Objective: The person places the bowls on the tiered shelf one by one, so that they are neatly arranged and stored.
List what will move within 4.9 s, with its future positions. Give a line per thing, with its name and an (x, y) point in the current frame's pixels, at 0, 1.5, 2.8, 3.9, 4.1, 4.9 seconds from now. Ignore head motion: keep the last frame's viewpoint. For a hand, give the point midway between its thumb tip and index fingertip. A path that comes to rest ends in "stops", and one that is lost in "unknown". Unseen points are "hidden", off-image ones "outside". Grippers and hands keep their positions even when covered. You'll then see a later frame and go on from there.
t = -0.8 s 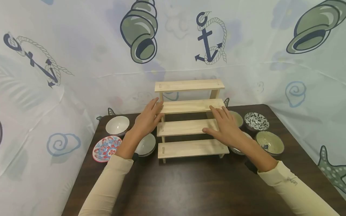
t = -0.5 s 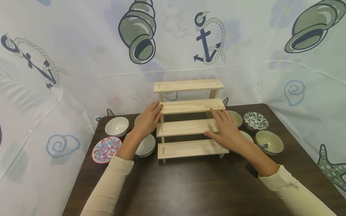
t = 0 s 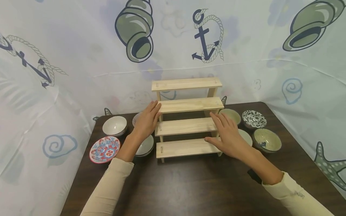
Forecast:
right hand: (203, 125) (226, 130) (249, 133) (260, 135) stops

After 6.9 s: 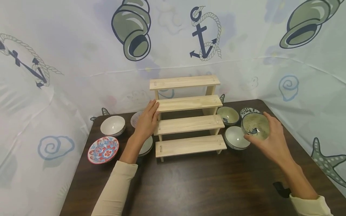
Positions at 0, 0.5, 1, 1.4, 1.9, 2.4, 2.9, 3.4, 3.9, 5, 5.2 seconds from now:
olive green speckled bowl: (256, 127) (251, 124) (249, 118) (246, 112) (243, 107) (240, 102) (234, 100) (225, 96) (214, 92) (200, 87) (197, 86)
right hand: (250, 123) (246, 120) (242, 114) (241, 109) (238, 104) (234, 98) (227, 95) (218, 92) (208, 89) (194, 83) (190, 83)

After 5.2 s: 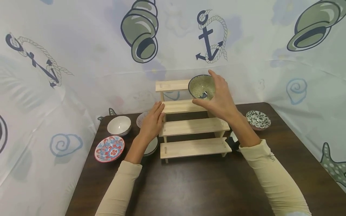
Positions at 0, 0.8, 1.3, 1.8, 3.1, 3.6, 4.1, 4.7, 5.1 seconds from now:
olive green speckled bowl: (203, 88) (182, 82) (177, 77) (172, 74) (166, 72) (168, 74) (172, 74) stops
right hand: (195, 85) (175, 79) (171, 73) (166, 70) (159, 66) (162, 67) (166, 68) (173, 67) (183, 70)

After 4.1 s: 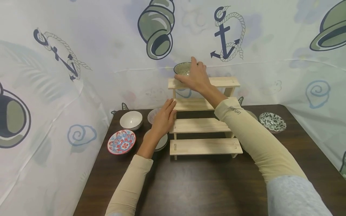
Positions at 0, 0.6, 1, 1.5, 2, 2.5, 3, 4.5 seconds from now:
right hand: (179, 66) (187, 64) (197, 68) (205, 72) (216, 75) (224, 78) (233, 80) (253, 100)

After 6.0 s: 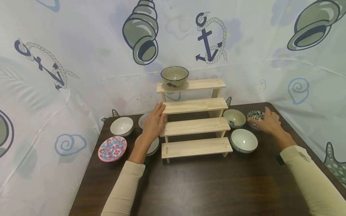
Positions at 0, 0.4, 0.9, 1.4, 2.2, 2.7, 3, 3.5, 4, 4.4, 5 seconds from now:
black and white floral bowl: (257, 119) (257, 119) (257, 118) (257, 116) (263, 108) (263, 107) (264, 105) (264, 103) (265, 101) (266, 100) (263, 97)
right hand: (253, 112) (253, 115) (252, 116) (254, 114) (260, 106) (259, 104) (260, 102) (260, 99) (260, 96) (261, 95) (257, 92)

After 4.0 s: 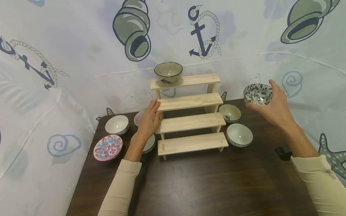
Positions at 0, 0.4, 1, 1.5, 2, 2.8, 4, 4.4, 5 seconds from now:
black and white floral bowl: (258, 95) (259, 94) (254, 91) (247, 82) (237, 81) (229, 75) (220, 66) (218, 64) (211, 63)
right hand: (254, 91) (255, 90) (251, 87) (243, 78) (232, 76) (225, 69) (215, 61) (213, 58) (206, 57)

